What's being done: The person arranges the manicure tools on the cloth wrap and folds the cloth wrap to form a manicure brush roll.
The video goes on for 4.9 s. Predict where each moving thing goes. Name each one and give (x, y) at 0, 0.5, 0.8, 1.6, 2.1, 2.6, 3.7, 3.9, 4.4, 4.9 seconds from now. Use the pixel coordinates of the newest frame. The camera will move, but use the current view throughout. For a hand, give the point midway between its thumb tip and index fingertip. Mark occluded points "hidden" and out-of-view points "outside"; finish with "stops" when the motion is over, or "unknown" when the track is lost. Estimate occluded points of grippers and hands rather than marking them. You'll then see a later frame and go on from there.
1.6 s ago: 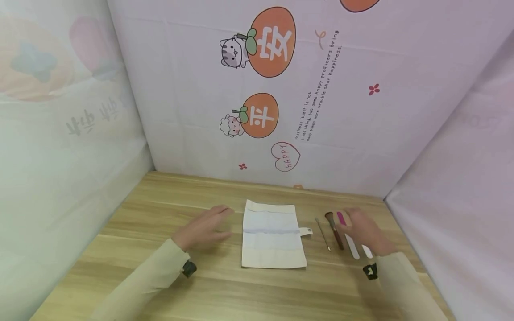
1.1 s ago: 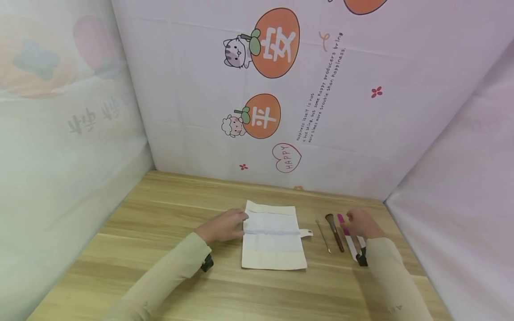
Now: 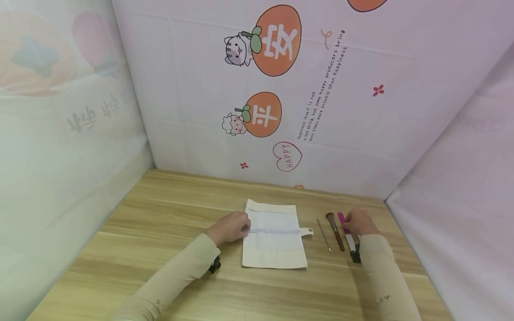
pink and white nail file: (347, 235) (346, 233) (347, 232) (334, 212) (300, 204) (268, 197) (252, 211) (251, 217) (251, 226) (251, 228)
right hand: (349, 228) (349, 228) (349, 225) (335, 202) (302, 193) (273, 187) (258, 200) (259, 206) (260, 217) (259, 212)

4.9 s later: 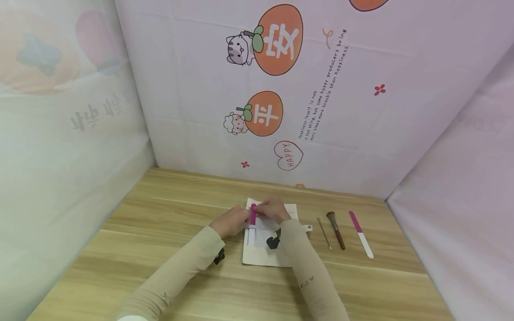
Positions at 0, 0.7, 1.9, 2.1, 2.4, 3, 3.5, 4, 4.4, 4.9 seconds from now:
pink and white nail file: (361, 234) (361, 234) (361, 234) (361, 234) (362, 233) (362, 231) (362, 229) (351, 219) (330, 208) (293, 198)
left hand: (253, 225) (256, 224) (264, 227) stops
right hand: (260, 210) (261, 215) (354, 217) (363, 220) (365, 222) (364, 228) (363, 228) (352, 216) (329, 203) (293, 192)

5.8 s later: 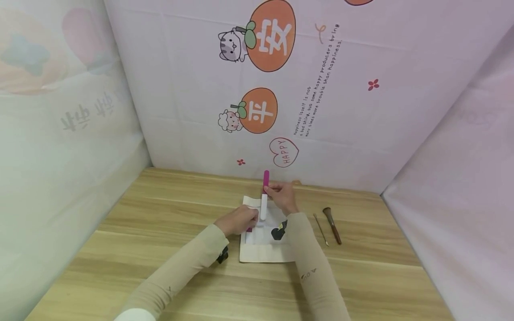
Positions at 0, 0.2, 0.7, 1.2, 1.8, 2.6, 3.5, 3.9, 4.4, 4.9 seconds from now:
pink and white nail file: (265, 194) (263, 196) (260, 202) (258, 213) (258, 221) (259, 222) (259, 229) (259, 235) stops
left hand: (260, 224) (260, 224) (260, 224) (260, 223) (261, 223) (261, 222) (264, 222) (265, 223) (273, 223) (273, 226)
right hand: (270, 189) (268, 190) (265, 196) (264, 207) (266, 215) (265, 211) (269, 215) (301, 209) (325, 214) (323, 217)

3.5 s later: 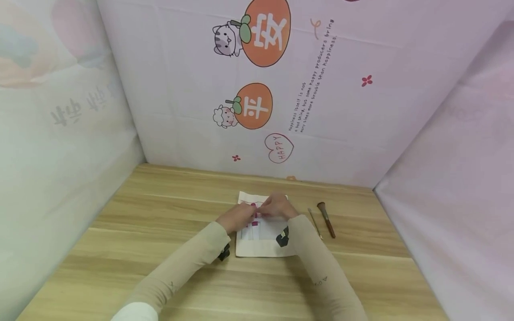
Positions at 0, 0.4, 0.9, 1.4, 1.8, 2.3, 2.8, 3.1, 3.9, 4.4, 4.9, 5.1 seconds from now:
metal cuticle pusher: (316, 224) (316, 224) (316, 224) (316, 224) (315, 225) (311, 221) (298, 198) (288, 194) (265, 197) (263, 203) (265, 212) (265, 216)
right hand: (265, 211) (296, 205) (319, 209) (318, 212) (316, 213) (313, 206) (304, 190) (291, 182) (270, 183) (269, 190) (271, 198) (271, 201)

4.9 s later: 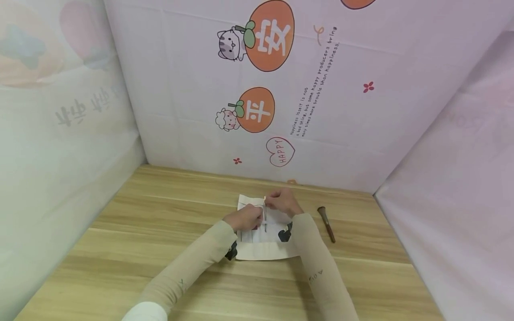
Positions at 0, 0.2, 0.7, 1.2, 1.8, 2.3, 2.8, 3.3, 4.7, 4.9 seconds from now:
metal cuticle pusher: (266, 215) (266, 218) (266, 226) (267, 230) (267, 231) stops
brown dusting brush: (326, 224) (326, 224) (326, 224) (326, 224) (326, 224) (326, 224) (326, 224) (327, 226) (312, 208) (306, 204)
left hand: (264, 222) (265, 222) (266, 222) (266, 221) (267, 223) (270, 222) (273, 223) stops
right hand: (271, 201) (272, 204) (271, 211) (271, 215) (274, 218) (299, 210) (326, 211) (332, 215) (311, 199) (305, 194)

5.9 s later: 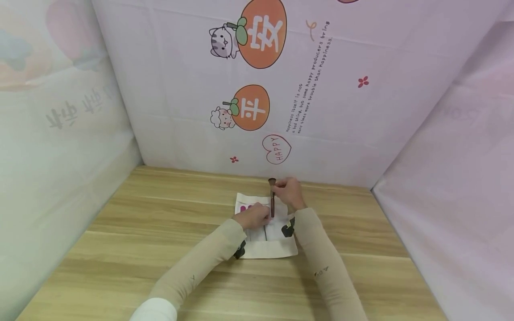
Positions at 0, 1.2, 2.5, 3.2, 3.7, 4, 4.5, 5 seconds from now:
brown dusting brush: (272, 198) (271, 223) (272, 225) stops
left hand: (273, 222) (272, 222) (271, 222) (272, 222) (255, 202) (239, 202) (243, 196) (247, 195)
right hand: (278, 188) (277, 209) (276, 212) (278, 217) (295, 216) (305, 232) (301, 249) (297, 247)

